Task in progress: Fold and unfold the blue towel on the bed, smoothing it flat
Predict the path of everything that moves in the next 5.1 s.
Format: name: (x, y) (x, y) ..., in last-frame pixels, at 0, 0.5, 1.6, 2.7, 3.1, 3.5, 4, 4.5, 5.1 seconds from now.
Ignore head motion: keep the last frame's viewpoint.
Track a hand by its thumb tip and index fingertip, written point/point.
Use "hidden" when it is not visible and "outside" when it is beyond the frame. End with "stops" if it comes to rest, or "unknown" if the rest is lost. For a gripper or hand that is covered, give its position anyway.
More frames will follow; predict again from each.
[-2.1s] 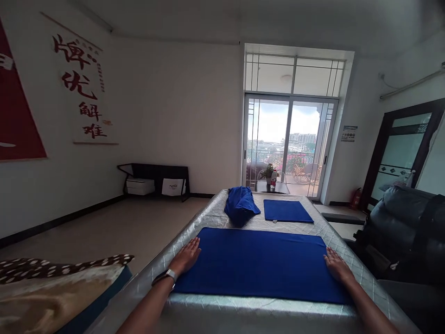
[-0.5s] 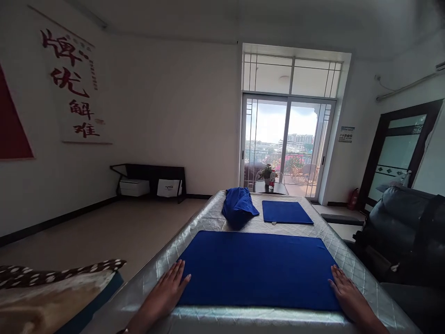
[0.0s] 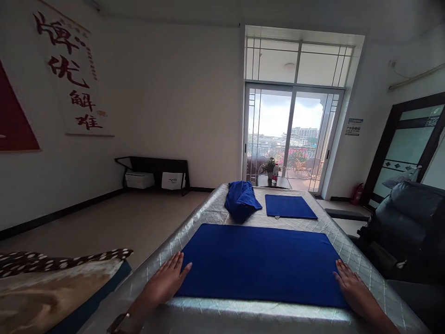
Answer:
left hand: (191, 265)/(186, 253) (264, 236)/(264, 228) (210, 231)/(207, 225) (259, 238)/(258, 230) (207, 231)/(203, 224) (207, 231)/(203, 224) (256, 234)/(257, 225) (261, 238)/(261, 230) (210, 232)/(207, 225)
right hand: (335, 274)/(332, 262) (261, 241)/(260, 228) (316, 240)/(318, 235) (267, 238)/(267, 229) (317, 240)/(318, 233) (319, 241)/(321, 234) (264, 237)/(265, 227) (262, 238)/(263, 229) (321, 242)/(324, 235)

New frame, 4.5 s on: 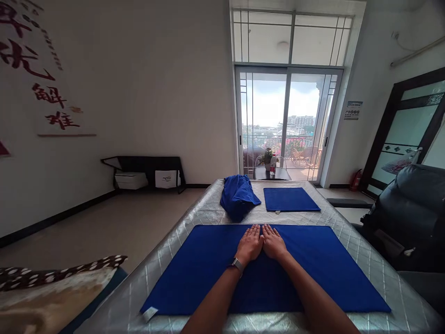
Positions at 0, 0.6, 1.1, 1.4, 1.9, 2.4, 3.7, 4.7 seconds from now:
left hand: (262, 238)/(261, 228) (205, 234)/(201, 227) (215, 230)/(212, 222) (268, 245)/(267, 234) (246, 249)/(242, 238) (204, 255)/(200, 243) (183, 283)/(186, 266) (226, 233)/(226, 225)
right hand: (263, 238)/(263, 228) (327, 236)/(328, 228) (316, 233)/(317, 224) (266, 245)/(266, 233) (291, 246)/(292, 235) (308, 257)/(310, 245) (338, 273)/(338, 262) (302, 234)/(303, 226)

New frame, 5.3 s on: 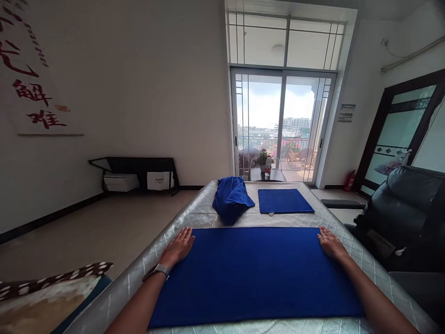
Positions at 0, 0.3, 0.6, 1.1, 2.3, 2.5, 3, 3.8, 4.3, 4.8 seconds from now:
left hand: (193, 237)/(192, 230) (193, 238)/(192, 229) (195, 236)/(194, 226) (257, 240)/(256, 231) (232, 235)/(230, 226) (259, 248)/(258, 236) (203, 254)/(201, 244) (259, 277)/(257, 258) (157, 292)/(170, 272) (215, 258)/(217, 242)
right hand: (320, 236)/(321, 228) (320, 236)/(320, 228) (309, 233)/(310, 225) (255, 243)/(254, 232) (280, 237)/(281, 226) (257, 249)/(257, 237) (304, 254)/(306, 244) (256, 279)/(255, 260) (330, 276)/(326, 258) (295, 251)/(293, 238)

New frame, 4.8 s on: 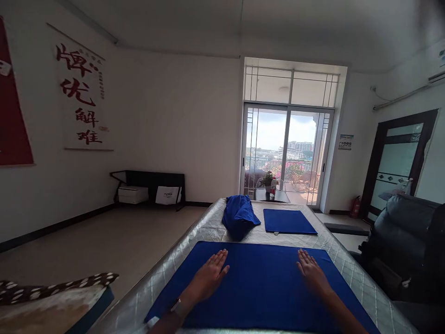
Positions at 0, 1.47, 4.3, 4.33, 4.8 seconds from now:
large blue towel with white tag: (261, 282) (261, 282) hidden hidden (247, 275)
right hand: (298, 268)/(297, 257) (326, 251)/(321, 251) unknown

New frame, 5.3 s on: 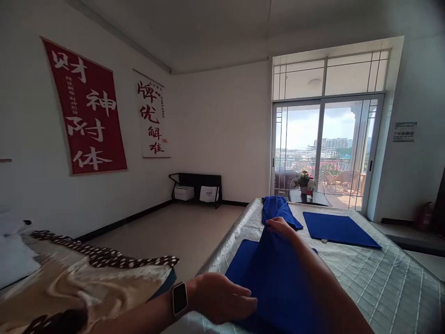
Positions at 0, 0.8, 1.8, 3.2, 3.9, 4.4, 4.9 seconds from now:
large blue towel with white tag: (274, 276) (272, 284) (294, 239) (324, 303) (334, 301) outside outside
left hand: (230, 318)/(249, 315) (213, 303)/(215, 303) (256, 182)/(254, 187) (282, 317)/(282, 317) (287, 304)/(283, 299) (280, 290)/(275, 280) (288, 288)/(276, 281)

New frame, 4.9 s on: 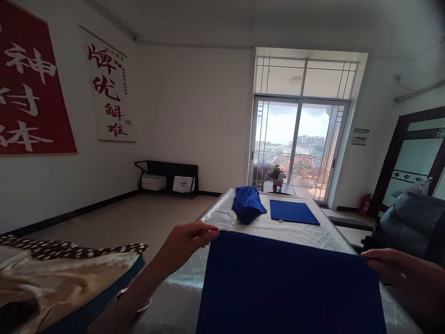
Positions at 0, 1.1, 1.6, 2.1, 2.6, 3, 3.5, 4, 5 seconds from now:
large blue towel with white tag: (291, 289) (274, 250) (273, 256) stops
left hand: (219, 231)/(217, 232) (236, 262)/(239, 265) (231, 270)/(234, 275) (231, 275)/(233, 279) (231, 276)/(234, 280) (257, 267)/(260, 270) (289, 264)/(282, 251) (252, 262)/(242, 250) (296, 253)/(289, 243)

